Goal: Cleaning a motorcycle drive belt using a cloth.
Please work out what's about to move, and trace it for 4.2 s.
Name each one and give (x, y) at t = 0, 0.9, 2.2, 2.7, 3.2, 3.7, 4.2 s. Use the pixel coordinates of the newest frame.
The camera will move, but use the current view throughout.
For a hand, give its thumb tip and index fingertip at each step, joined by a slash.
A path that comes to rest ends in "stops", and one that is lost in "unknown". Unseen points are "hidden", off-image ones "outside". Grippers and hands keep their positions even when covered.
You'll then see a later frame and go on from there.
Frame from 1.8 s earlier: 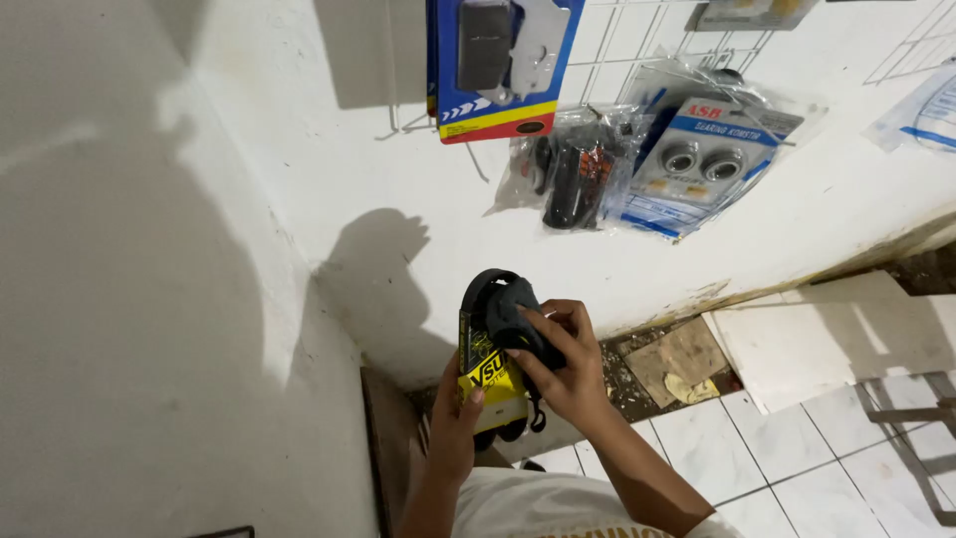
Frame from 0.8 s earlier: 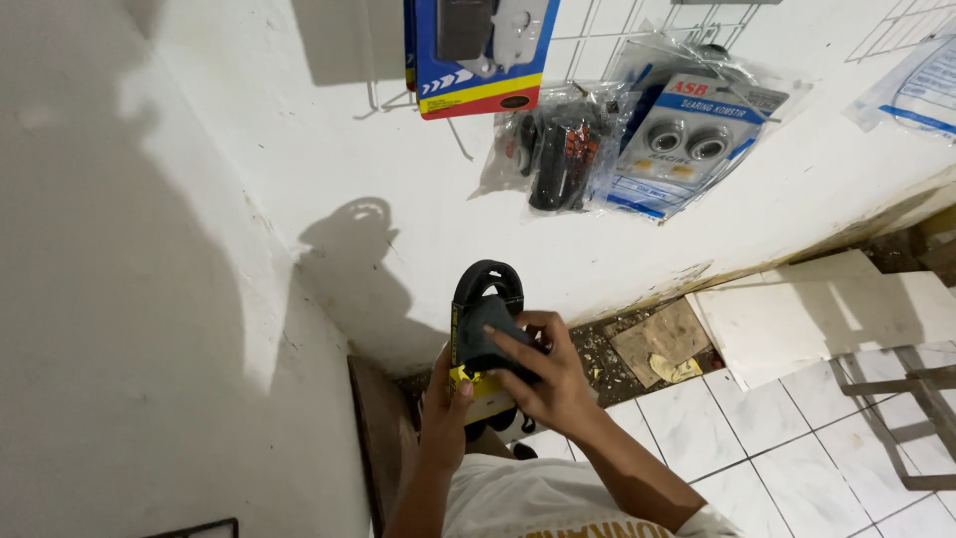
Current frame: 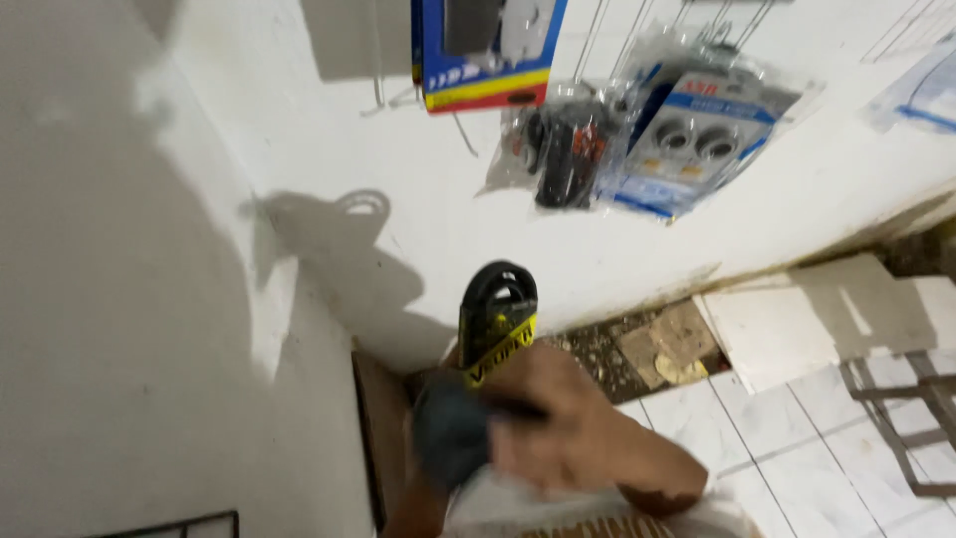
dark grey cloth: (453, 427) (462, 373) (463, 344) (507, 309) (496, 329) (524, 309) (519, 301)
right hand: (500, 453)/(484, 398) (481, 408)/(462, 365) (482, 370)/(463, 336) (510, 342)/(504, 299) (501, 367)/(495, 324) (522, 344)/(510, 305) (524, 344)/(509, 300)

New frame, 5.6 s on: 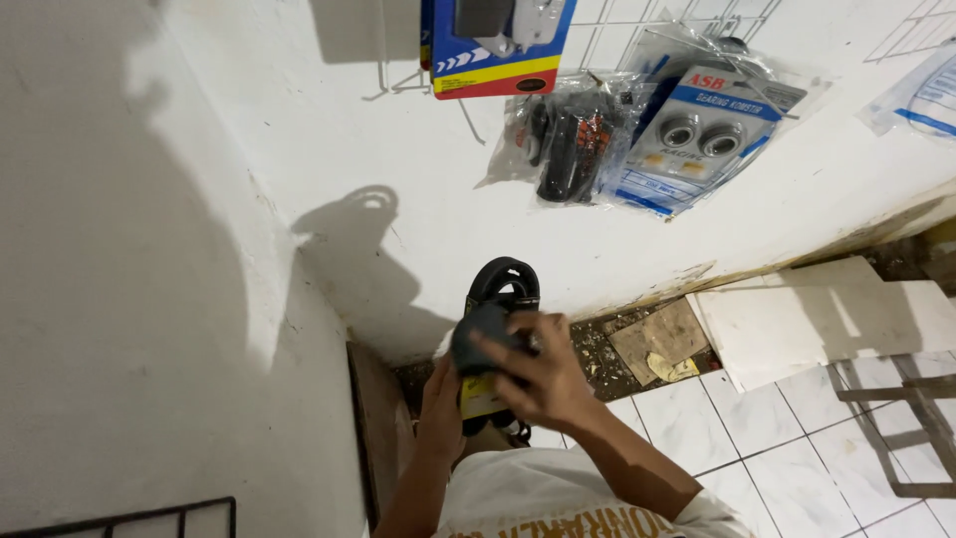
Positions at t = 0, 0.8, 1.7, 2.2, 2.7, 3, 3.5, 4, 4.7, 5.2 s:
dark grey cloth: (484, 341) (480, 350) (491, 337) (531, 290) (534, 290) (532, 287) (546, 285) (553, 296) (488, 355) (554, 309)
left hand: (454, 365)/(467, 343) (449, 369)/(468, 351) (453, 369)/(472, 353) (453, 366)/(467, 341) (455, 368)/(470, 340) (454, 367)/(470, 344) (451, 366)/(467, 342) (443, 365)/(470, 346) (470, 386)/(471, 359) (452, 365)/(474, 349)
right hand: (505, 365)/(487, 324) (502, 365)/(485, 328) (502, 365)/(489, 330) (529, 329)/(522, 288) (534, 325)/(530, 281) (533, 329)/(523, 285) (543, 316)/(544, 273) (552, 326)/(555, 282) (505, 377)/(489, 341) (553, 338)/(559, 294)

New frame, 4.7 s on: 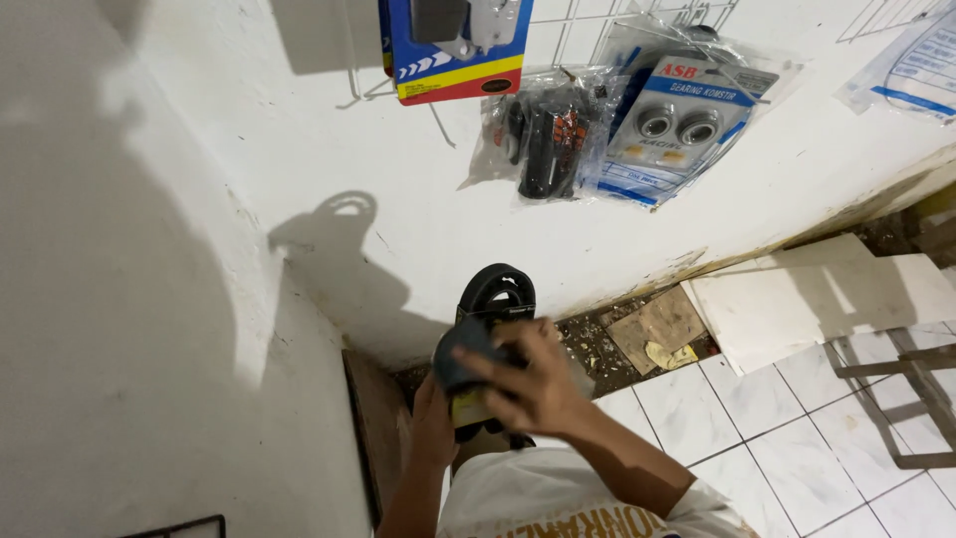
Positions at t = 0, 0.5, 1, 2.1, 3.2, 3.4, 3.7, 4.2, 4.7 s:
black drive belt in yellow and black sleeve: (488, 351) (482, 348) (486, 352) (474, 349) (475, 348) (475, 335) (477, 347) stops
dark grey cloth: (468, 357) (531, 307) (491, 320) (533, 294) (506, 308) (469, 341) (515, 296) (506, 298) (521, 300)
left hand: (458, 388)/(458, 360) (438, 368)/(460, 351) (442, 370)/(460, 350) (426, 373)/(455, 355) (432, 374)/(459, 352) (442, 377)/(453, 349) (438, 372)/(463, 341) stops
right hand: (486, 378)/(467, 343) (532, 336)/(535, 292) (497, 358)/(485, 315) (528, 329)/(531, 283) (506, 347)/(500, 305) (479, 373)/(470, 332) (507, 333)/(505, 288) (502, 336)/(504, 287) (516, 335)/(519, 289)

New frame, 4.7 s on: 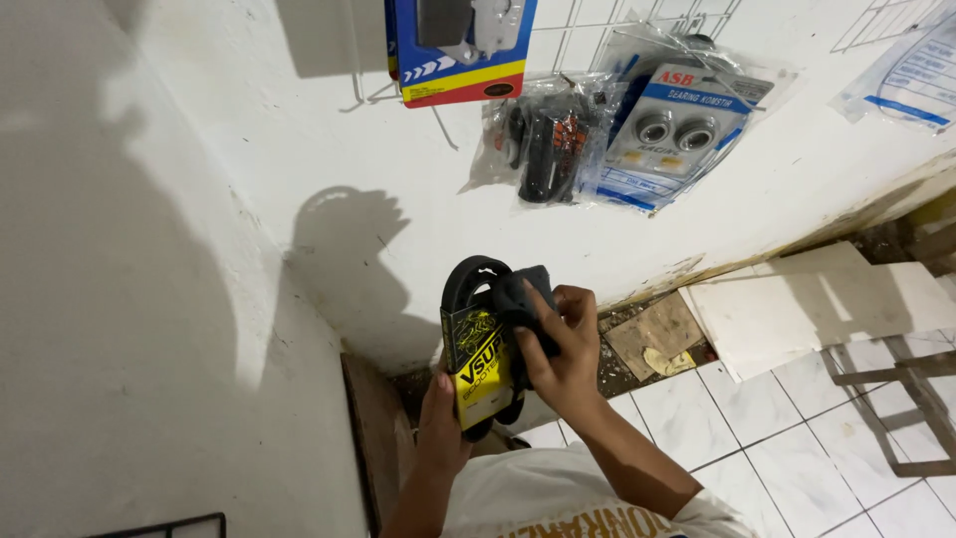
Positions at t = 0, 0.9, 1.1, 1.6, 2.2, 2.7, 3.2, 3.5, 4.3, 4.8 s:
black drive belt in yellow and black sleeve: (481, 348) (456, 334) (462, 339) (446, 332) (435, 326) (433, 329) (435, 328) (439, 324) stops
dark grey cloth: (523, 302) (472, 373) (508, 324) (505, 336) (460, 418) (464, 429) (475, 411) (475, 416) (484, 400) (474, 411)
left hand: (439, 373)/(467, 349) (418, 368)/(454, 350) (420, 370)/(459, 352) (408, 370)/(448, 349) (398, 368)/(443, 342) (393, 369)/(440, 342) (400, 368)/(439, 341) (404, 368)/(446, 342) stops
right hand: (518, 336)/(521, 291) (490, 396)/(461, 371) (511, 358)/(507, 312) (510, 366)/(503, 327) (477, 447)/(447, 423) (480, 452)/(451, 436) (486, 444)/(463, 421) (485, 445)/(462, 426) (506, 430)/(475, 402) (483, 443)/(463, 413)

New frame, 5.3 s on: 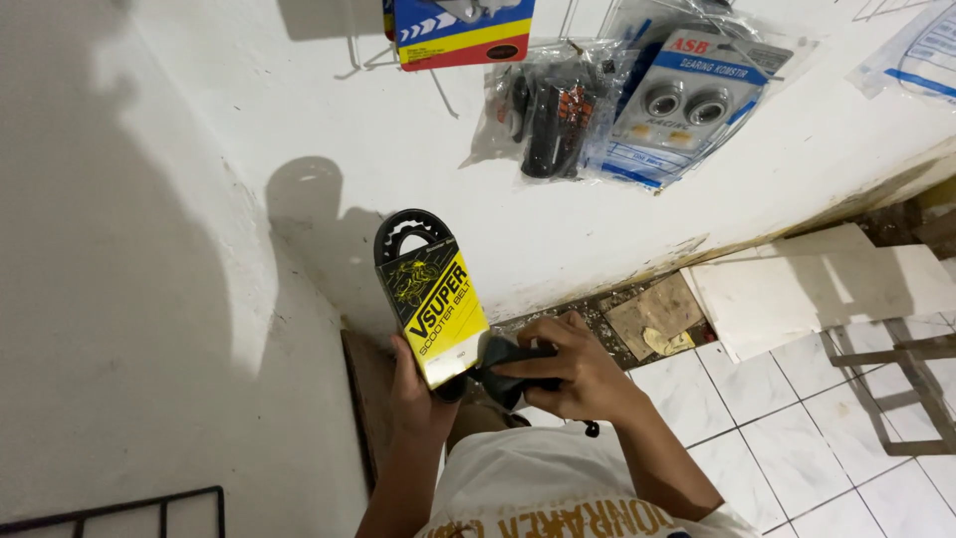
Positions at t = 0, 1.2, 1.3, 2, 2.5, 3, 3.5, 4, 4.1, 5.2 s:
black drive belt in yellow and black sleeve: (433, 305) (469, 319) (476, 322) (498, 339) (501, 339) (502, 338) (502, 342) (498, 341) (497, 339) (475, 335)
dark grey cloth: (509, 369) (516, 388) (519, 353) (557, 288) (546, 301) (529, 298) (542, 274) (559, 266) (514, 305) (525, 298)
left hand: (395, 338)/(433, 310) (418, 342)/(461, 324) (426, 344)/(467, 329) (446, 351)/(484, 341) (448, 352)/(480, 330) (458, 354)/(484, 339) (460, 360)/(475, 335) (454, 365)/(473, 347) (455, 363)/(474, 344) (428, 357)/(469, 340)
right hand: (529, 399)/(499, 373) (530, 422)/(500, 393) (535, 391)/(516, 356) (566, 328)/(557, 285) (568, 339)/(548, 299) (544, 336)/(531, 295) (549, 314)/(550, 263) (557, 297)/(563, 248) (524, 342)/(517, 298) (528, 329)/(524, 284)

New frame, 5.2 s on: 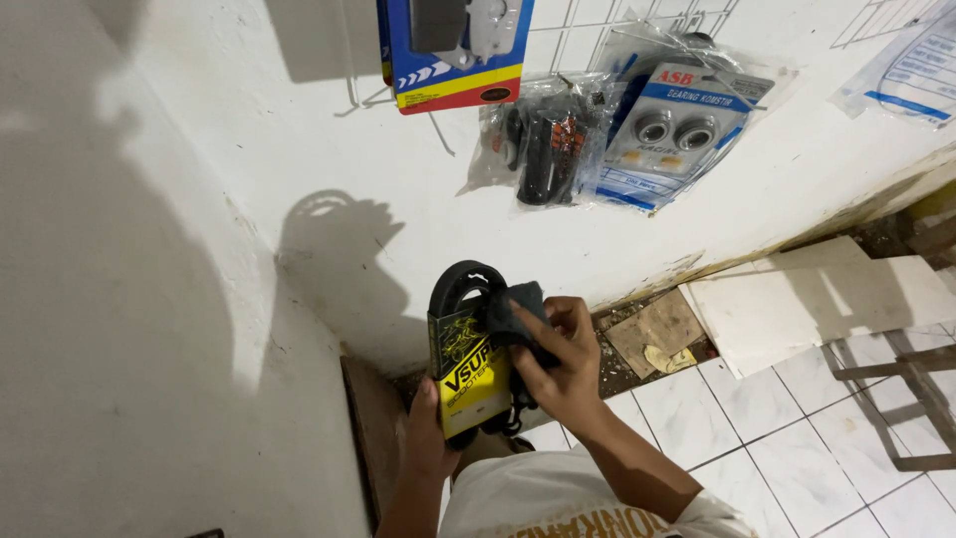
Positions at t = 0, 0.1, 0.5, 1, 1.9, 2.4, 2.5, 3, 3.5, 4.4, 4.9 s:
dark grey cloth: (517, 317) (511, 317) (520, 290) (453, 379) (515, 302) (514, 287) (495, 320) (513, 303) (519, 296) (480, 332) (473, 352)
left hand: (425, 379)/(465, 361) (437, 379)/(464, 354) (438, 387)/(462, 369) (441, 390)/(455, 369) (444, 382)/(468, 362) (429, 389)/(458, 372) (419, 381)/(445, 361) (419, 383)/(444, 361) (420, 383)/(444, 362) (432, 379)/(464, 364) (442, 380)/(465, 356)
right hand: (520, 347)/(515, 303) (514, 347)/(510, 304) (523, 321)/(521, 276) (459, 422)/(445, 380) (516, 332)/(516, 287) (514, 316)/(513, 272) (503, 351)/(496, 307) (519, 332)/(512, 289) (523, 326)/(521, 283) (494, 366)/(476, 324) (481, 387)/(466, 349)

